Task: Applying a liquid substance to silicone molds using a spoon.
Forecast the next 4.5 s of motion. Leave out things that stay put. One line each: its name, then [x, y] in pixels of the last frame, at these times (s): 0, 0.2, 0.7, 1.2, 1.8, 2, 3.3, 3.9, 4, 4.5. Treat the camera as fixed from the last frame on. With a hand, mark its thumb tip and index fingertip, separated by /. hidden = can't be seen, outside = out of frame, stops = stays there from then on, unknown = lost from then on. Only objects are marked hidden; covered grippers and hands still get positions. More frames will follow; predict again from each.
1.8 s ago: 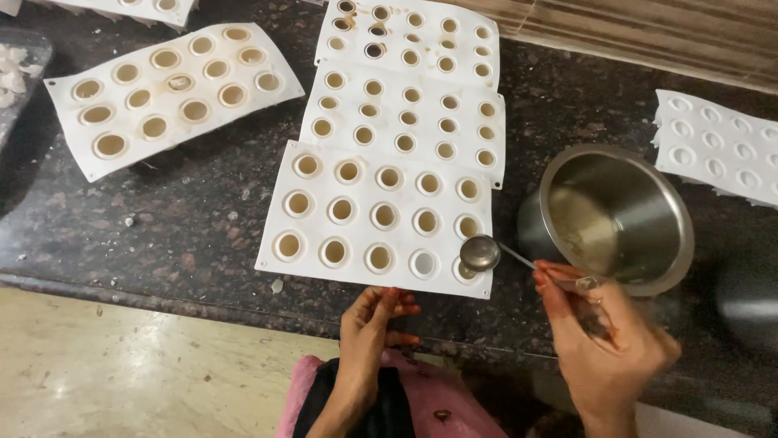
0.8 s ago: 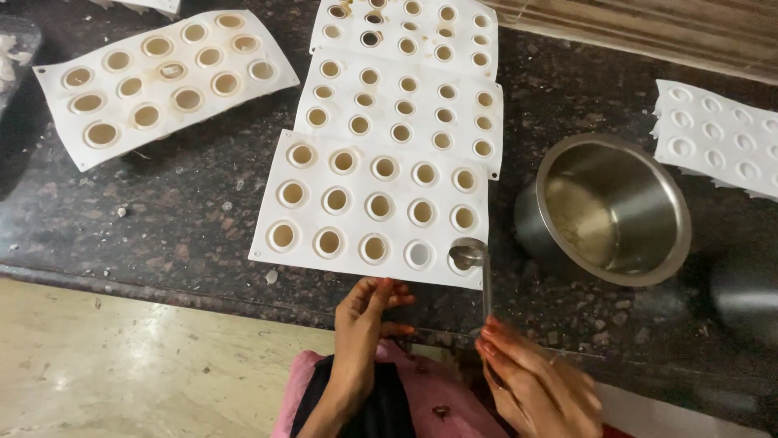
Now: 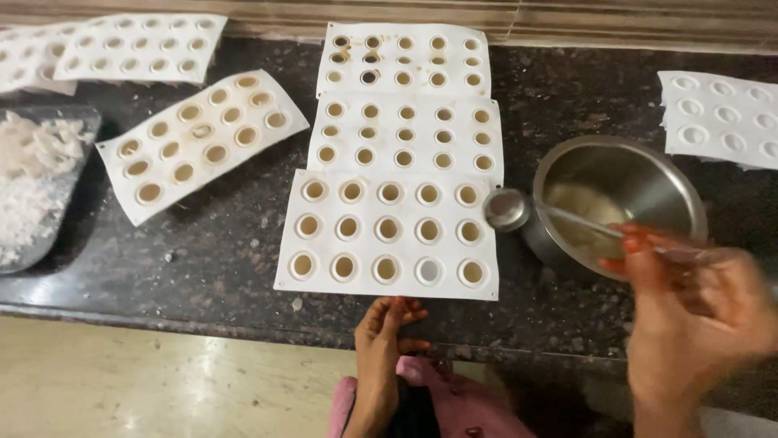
metal measuring spoon: [581, 221] [663, 188] [639, 192] [601, 195] [666, 181] [697, 169] [482, 239] [479, 256] [479, 258] [485, 255]
left hand: [397, 300]/[410, 303] [394, 301]/[406, 301] [385, 296]/[391, 295] [383, 296]/[390, 296] [392, 300]/[404, 300] [393, 301]/[405, 305] [383, 295]/[401, 297] [379, 294]/[398, 297] stops
right hand: [640, 232]/[653, 230] [741, 197]/[732, 197] [655, 191]/[670, 192] [604, 201]/[618, 200] [700, 166]/[707, 178] [754, 149]/[755, 156] [514, 221]/[525, 214] [507, 256]/[513, 256] [508, 262]/[515, 260] [513, 249]/[519, 241]

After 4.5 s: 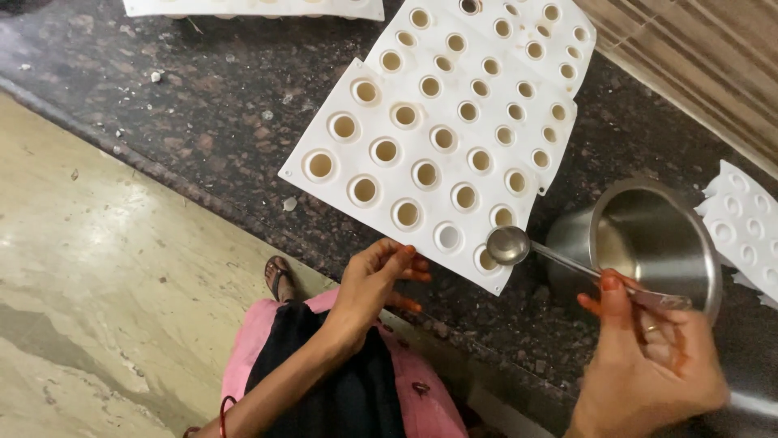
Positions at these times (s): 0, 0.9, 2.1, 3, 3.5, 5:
metal measuring spoon: [577, 266] [524, 247] [616, 246] [666, 215] [701, 254] [541, 225]
right hand: [618, 274]/[629, 270] [553, 266]/[558, 281] [635, 283]/[667, 271] [677, 207]/[688, 199] [759, 253]/[769, 245] [566, 232]/[583, 213]

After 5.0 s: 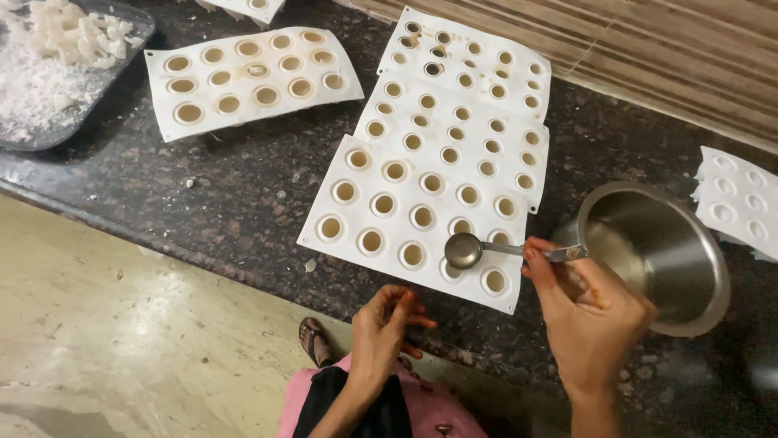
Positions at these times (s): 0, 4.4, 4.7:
metal measuring spoon: [513, 249] hidden [697, 228]

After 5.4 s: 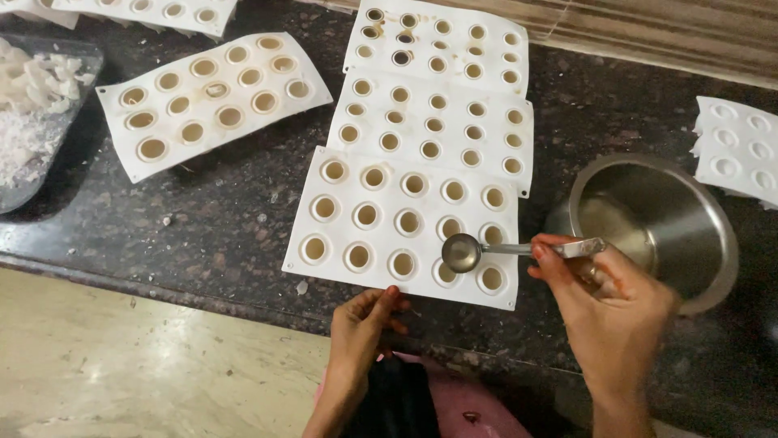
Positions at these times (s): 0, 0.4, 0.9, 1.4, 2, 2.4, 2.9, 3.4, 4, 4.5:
metal measuring spoon: [519, 249] [504, 257] [488, 274] [493, 274] [553, 278] [539, 291] [573, 266] [577, 189] [523, 187] [513, 187]
left hand: [393, 290]/[403, 303] [391, 291]/[401, 303] [389, 291]/[399, 303] [389, 292]/[399, 302] [389, 293]/[397, 301] [389, 294]/[396, 305] [388, 293]/[395, 303] [392, 300]/[395, 304] [391, 304]/[393, 304] [390, 312]/[391, 312]
right hand: [547, 249]/[550, 234] [529, 270]/[539, 257] [509, 299]/[516, 282] [519, 299]/[529, 283] [584, 294]/[591, 286] [561, 346]/[555, 316] [607, 279]/[623, 264] [609, 189]/[622, 176] [538, 206]/[548, 198] [534, 202]/[543, 192]

